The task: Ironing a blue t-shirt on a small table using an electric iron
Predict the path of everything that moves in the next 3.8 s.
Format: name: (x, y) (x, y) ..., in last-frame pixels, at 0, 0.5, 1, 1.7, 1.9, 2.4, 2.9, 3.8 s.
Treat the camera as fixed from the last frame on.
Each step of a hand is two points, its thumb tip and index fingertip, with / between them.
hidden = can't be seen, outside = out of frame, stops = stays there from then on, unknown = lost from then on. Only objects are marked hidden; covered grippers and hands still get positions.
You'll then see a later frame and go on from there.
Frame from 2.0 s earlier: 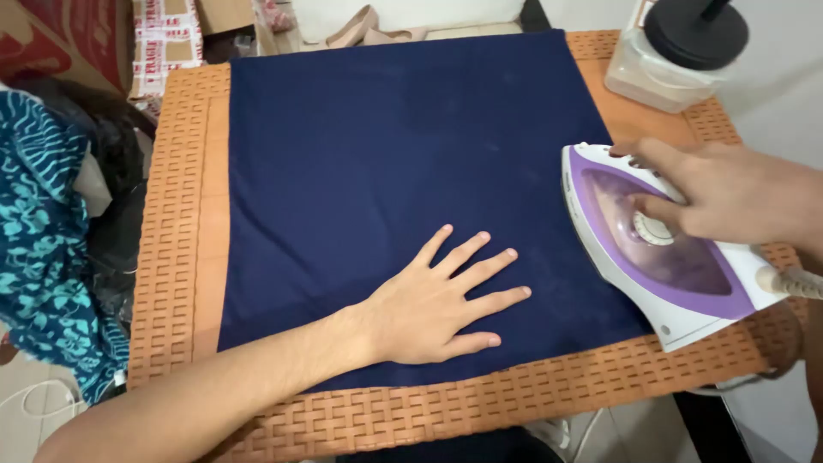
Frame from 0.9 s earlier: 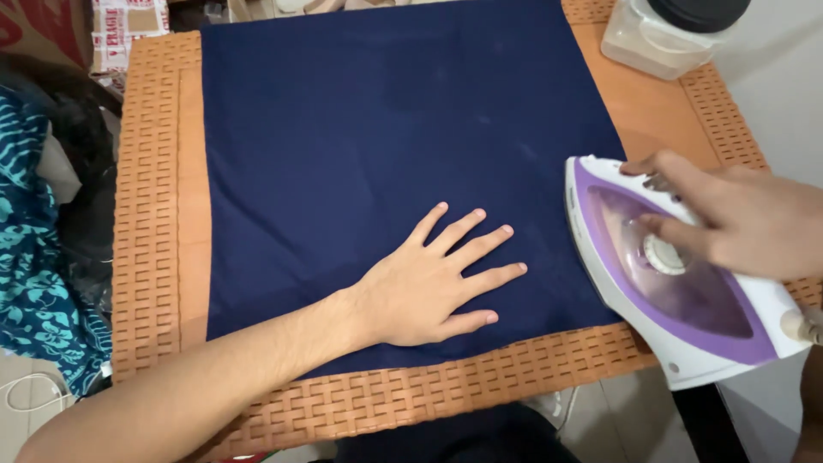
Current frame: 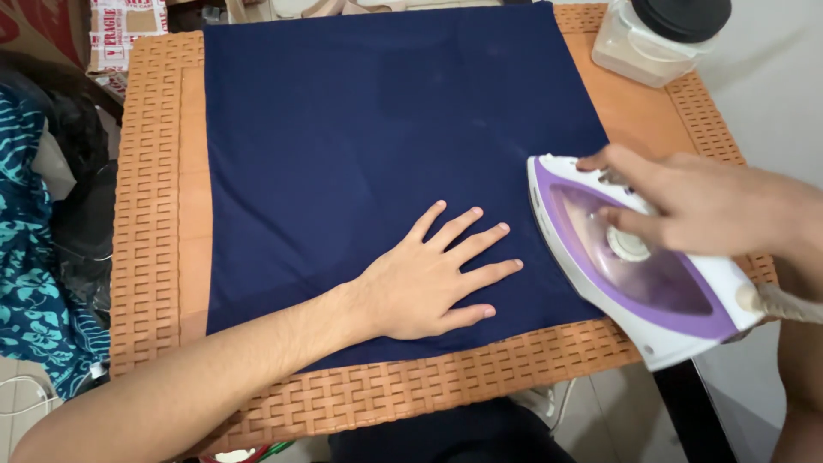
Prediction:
white and purple electric iron: (638, 257) (620, 235) (634, 230) (655, 241) (675, 205) (651, 275) (575, 129) (553, 97)
right hand: (603, 216)/(586, 178) (592, 191)/(567, 158) (602, 186)/(605, 164) (634, 200)/(622, 175) (652, 160)/(653, 130) (617, 237)/(593, 194) (558, 87)/(550, 62) (521, 54)/(511, 23)

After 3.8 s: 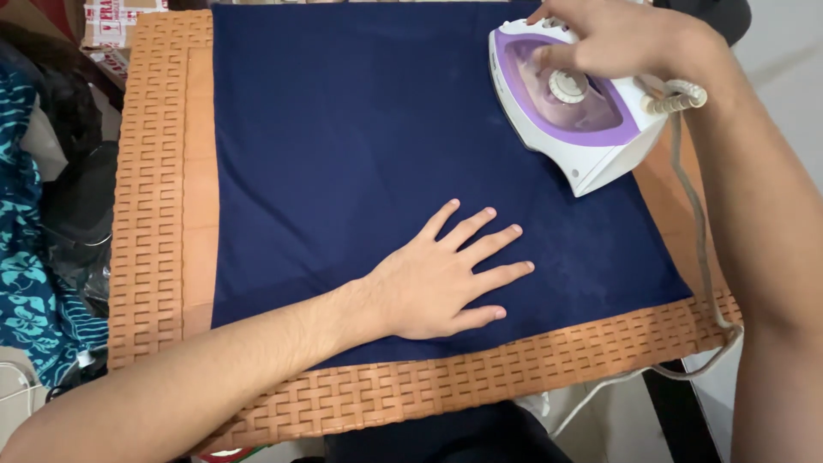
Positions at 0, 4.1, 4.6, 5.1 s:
white and purple electric iron: (574, 100) hidden (523, 77) (516, 54)

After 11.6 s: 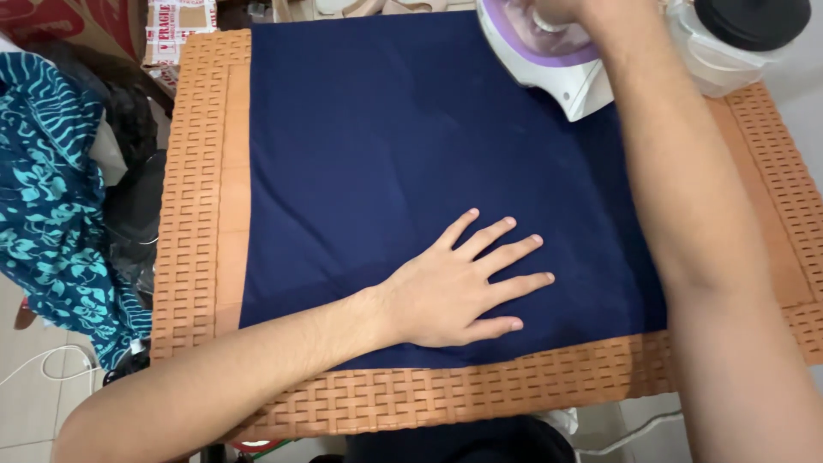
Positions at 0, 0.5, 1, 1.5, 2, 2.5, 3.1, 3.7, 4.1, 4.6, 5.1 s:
white and purple electric iron: hidden hidden hidden (567, 155) (595, 101) (596, 111) (568, 163) (572, 143) (569, 155) (572, 150) (582, 132)

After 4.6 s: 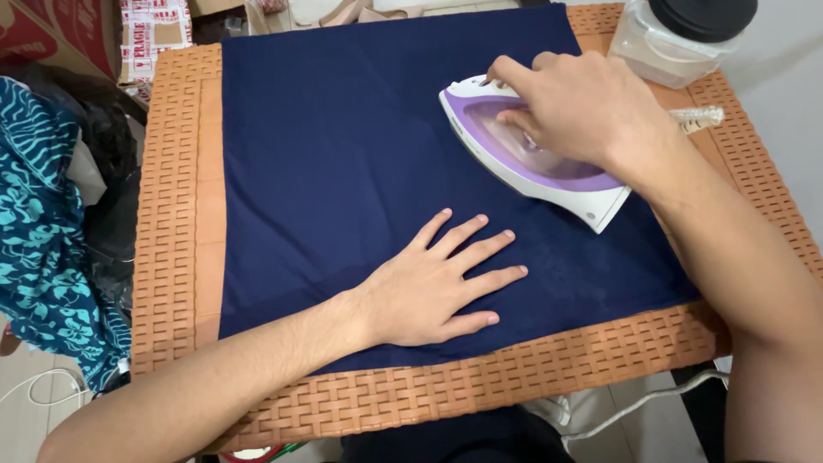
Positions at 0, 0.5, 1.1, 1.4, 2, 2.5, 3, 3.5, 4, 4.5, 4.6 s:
white and purple electric iron: (540, 149) (549, 131) (541, 159) (536, 148) (544, 201) (555, 182) (553, 207) (547, 243) (550, 211) (543, 240) (543, 231)
left hand: (497, 320)/(524, 272) (498, 320)/(525, 272) (497, 320)/(523, 272) (500, 328)/(524, 277) (448, 221)/(423, 211) (401, 194)/(408, 144) (393, 183)/(408, 144) stops
right hand: (501, 115)/(503, 75) (508, 96)/(514, 54) (502, 125)/(503, 86) (495, 116)/(498, 74) (503, 177)/(490, 137) (514, 154)/(511, 115) (513, 185)/(500, 140) (507, 226)/(485, 184) (512, 192)/(494, 149) (503, 225)/(480, 181) (503, 216)/(482, 171)

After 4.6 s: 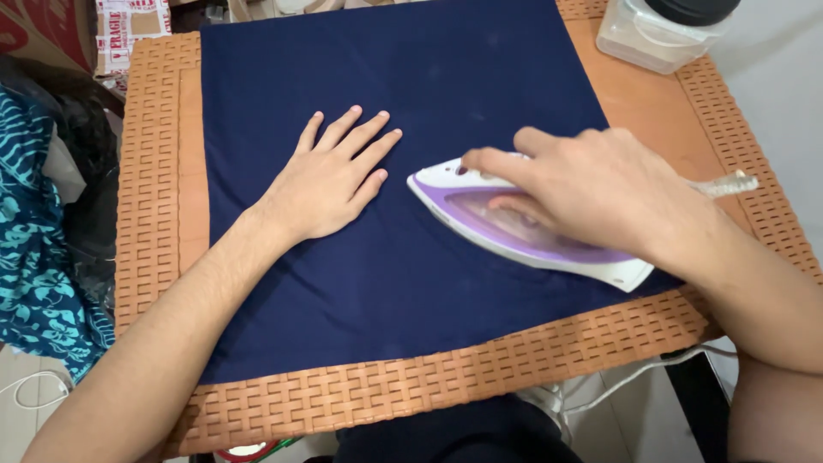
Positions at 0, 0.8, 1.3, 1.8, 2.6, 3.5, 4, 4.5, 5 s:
white and purple electric iron: (534, 219) (533, 230) (534, 231) (537, 243) (547, 237) (557, 202) (533, 270) (562, 189) (569, 172)
right hand: (493, 204)/(472, 159) (494, 215)/(474, 172) (494, 218)/(469, 176) (495, 224)/(478, 180) (508, 217)/(488, 173) (519, 176)/(507, 137) (502, 266)/(473, 222) (523, 156)/(517, 118) (532, 139)/(534, 93)

